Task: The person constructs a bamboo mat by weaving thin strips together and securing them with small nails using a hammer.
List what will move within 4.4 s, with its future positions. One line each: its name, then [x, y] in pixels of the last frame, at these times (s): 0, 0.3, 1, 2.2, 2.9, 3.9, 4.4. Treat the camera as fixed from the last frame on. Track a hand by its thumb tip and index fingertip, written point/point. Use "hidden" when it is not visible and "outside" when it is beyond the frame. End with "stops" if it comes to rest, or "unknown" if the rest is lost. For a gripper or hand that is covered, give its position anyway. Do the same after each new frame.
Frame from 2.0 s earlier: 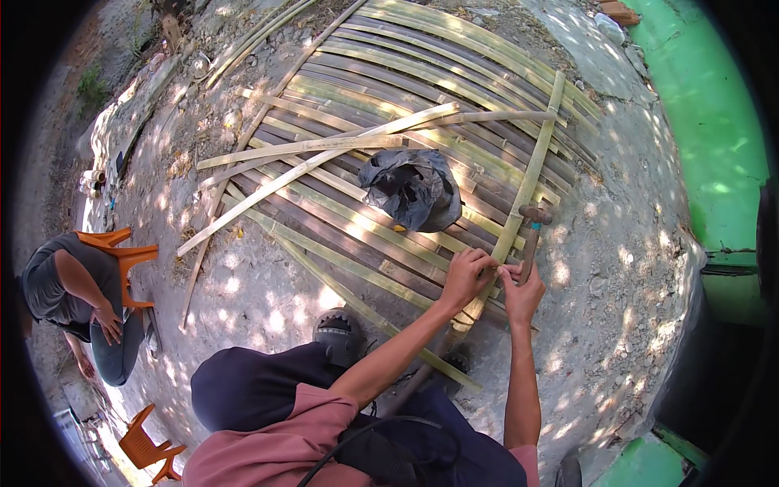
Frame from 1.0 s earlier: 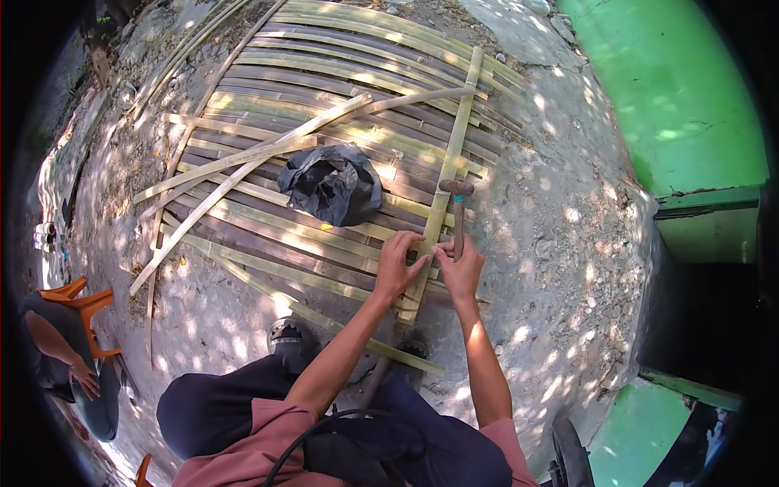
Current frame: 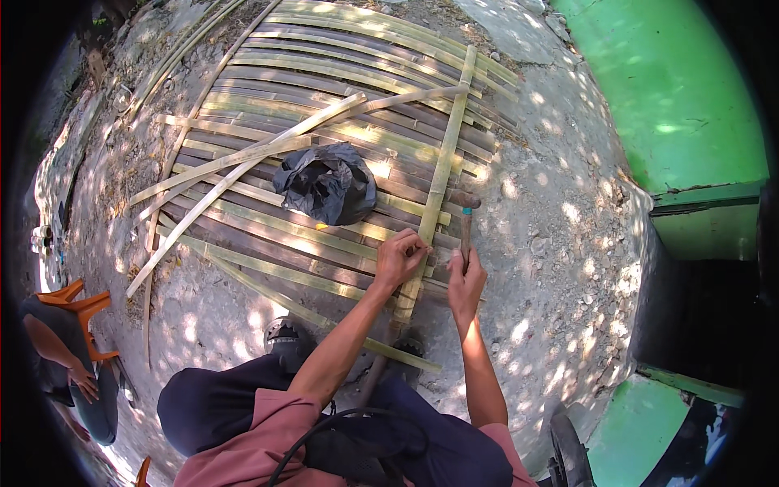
hammer with teal-banded handle: [466, 234] [448, 273] [452, 272] [441, 273] [447, 273] [456, 272] [456, 280]
left hand: [429, 250]/[421, 249] [430, 249]/[421, 248] [428, 247]/[418, 247] [427, 247]/[419, 248] [431, 256]/[420, 240] [429, 263]/[392, 223] unknown
right hand: [453, 254]/[456, 257] [448, 293]/[451, 283] [446, 294]/[447, 285] [442, 293]/[444, 285] [442, 293]/[446, 285] [446, 292]/[448, 285] [445, 296]/[448, 291]

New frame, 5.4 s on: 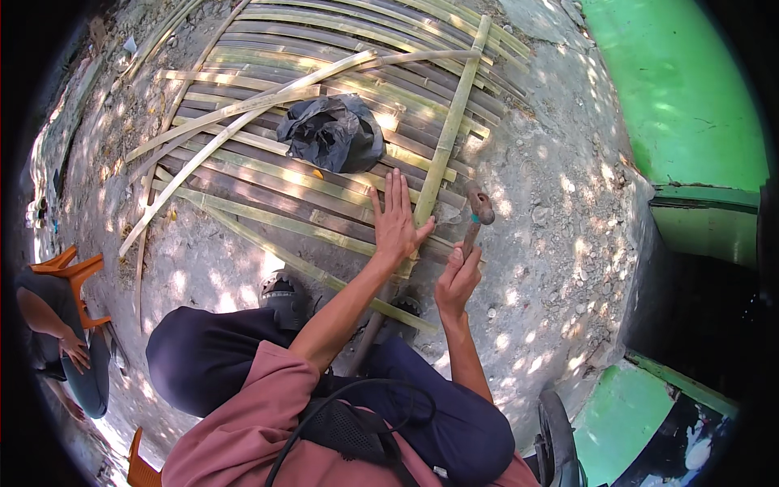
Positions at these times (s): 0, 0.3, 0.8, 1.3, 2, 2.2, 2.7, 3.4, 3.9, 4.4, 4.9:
hammer with teal-banded handle: [471, 235] [447, 239] [455, 232] [472, 231] [457, 230] [472, 233] [455, 230] [440, 229] [473, 229] [456, 228] [479, 232]
right hand: [454, 249]/[455, 245] [439, 254]/[442, 251] [447, 250]/[450, 248] [455, 247]/[457, 245] [448, 247]/[449, 247] [458, 250]/[455, 248] [447, 248]/[447, 248] [441, 249]/[444, 246] [467, 242]/[463, 236] [454, 245]/[459, 236] [458, 245]/[462, 238]

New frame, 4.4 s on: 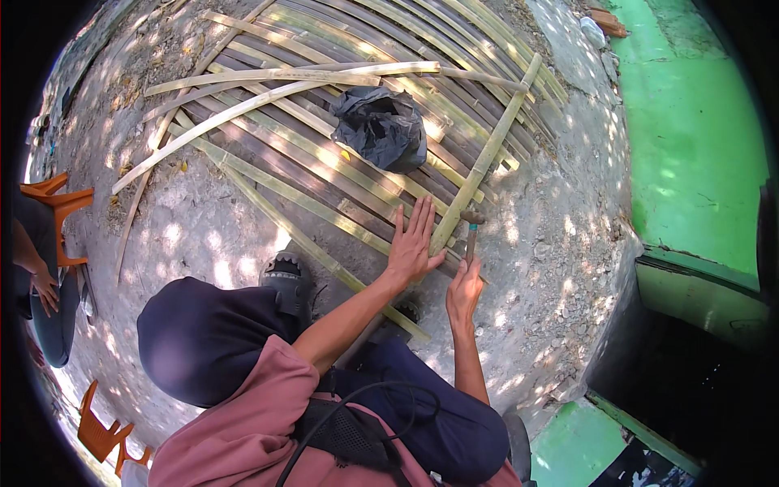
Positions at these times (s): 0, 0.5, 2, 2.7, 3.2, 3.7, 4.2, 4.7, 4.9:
hammer with teal-banded handle: [471, 246] [493, 254] [500, 223] [502, 231] [488, 250] [508, 255] [508, 268] [484, 261] [454, 245]
right hand: [467, 261]/[472, 254] [472, 262]/[476, 257] [493, 241]/[490, 244] [496, 250]/[494, 247] [478, 265]/[478, 260] [493, 264]/[490, 258] [485, 265]/[484, 261] [464, 262]/[465, 261] [453, 261]/[456, 258]

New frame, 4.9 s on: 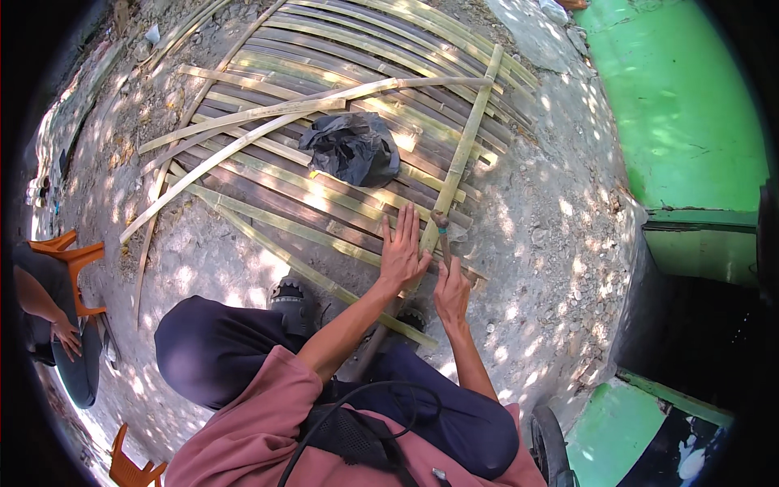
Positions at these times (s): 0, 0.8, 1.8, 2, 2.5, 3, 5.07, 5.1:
hammer with teal-banded handle: [446, 248] [451, 252] [447, 246] [473, 250] [466, 260] [474, 295] [453, 230] [453, 230]
right hand: [447, 264]/[450, 260] [448, 264]/[453, 263] [444, 261]/[448, 263] [459, 259]/[463, 257] [454, 263]/[458, 263] [467, 299]/[462, 302] [436, 235]/[445, 235] [435, 235]/[445, 235]

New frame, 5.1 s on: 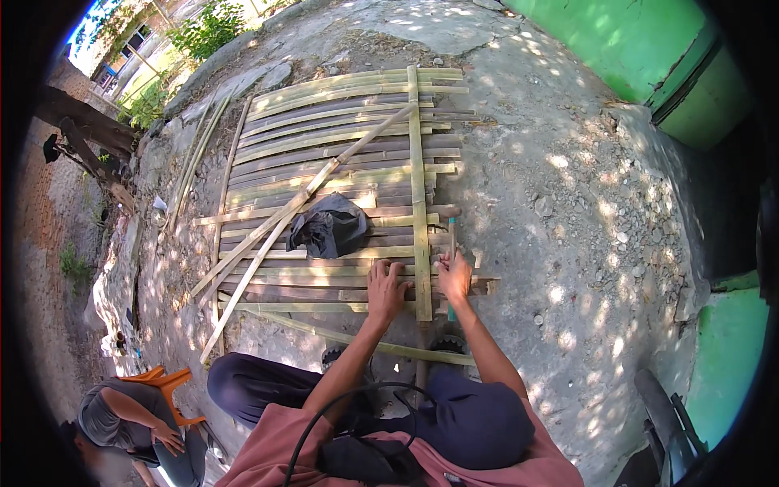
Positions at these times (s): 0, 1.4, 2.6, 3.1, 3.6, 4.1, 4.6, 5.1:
hammer with teal-banded handle: [452, 248] [492, 334] [480, 325] [478, 326] [490, 339] [466, 336] [470, 343] [477, 347]
left hand: [410, 284]/[402, 268] [419, 293]/[410, 287] [427, 305]/[428, 307] [420, 300]/[423, 300] [428, 299]/[428, 299] [420, 306]/[426, 306] [420, 312]/[427, 313] [415, 312]/[423, 310]
right hand: [437, 261]/[447, 256] [478, 345]/[479, 345] [470, 333]/[467, 329] [477, 333]/[470, 329] [492, 326]/[478, 327] [468, 321]/[452, 321] stops

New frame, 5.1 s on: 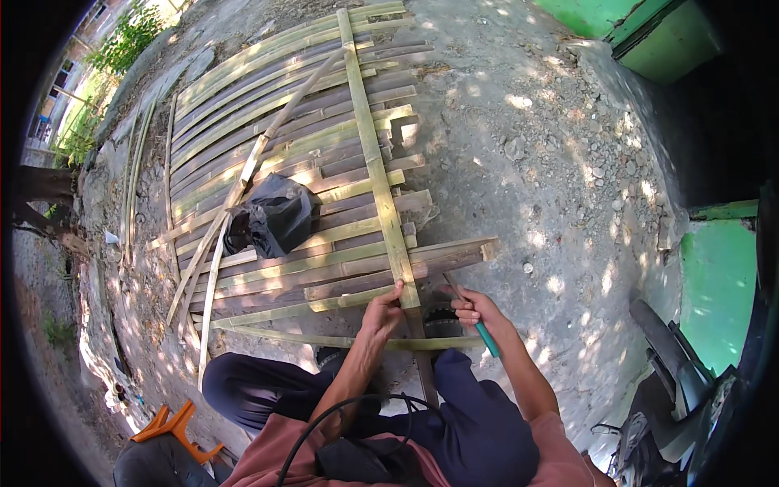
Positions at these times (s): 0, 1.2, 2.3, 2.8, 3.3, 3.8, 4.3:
hammer with teal-banded handle: [469, 309] [469, 280] [476, 279] [520, 296] [510, 297] [472, 236] [429, 226]
bamboo slat mat: [288, 177] [291, 173] [278, 177] [273, 184] [278, 181] [274, 181] [270, 182]
left hand: [394, 286]/[402, 281] [394, 287]/[402, 282] [410, 283]/[418, 280] [412, 271]/[416, 270] [416, 266]/[417, 266] [414, 258]/[415, 258] [414, 273]/[414, 282]
right hand: [458, 286]/[440, 291] [456, 261]/[465, 276] [464, 256]/[474, 273] [525, 291]/[514, 282] [511, 304]/[509, 290] [468, 248]/[475, 240] [428, 240]/[433, 230]

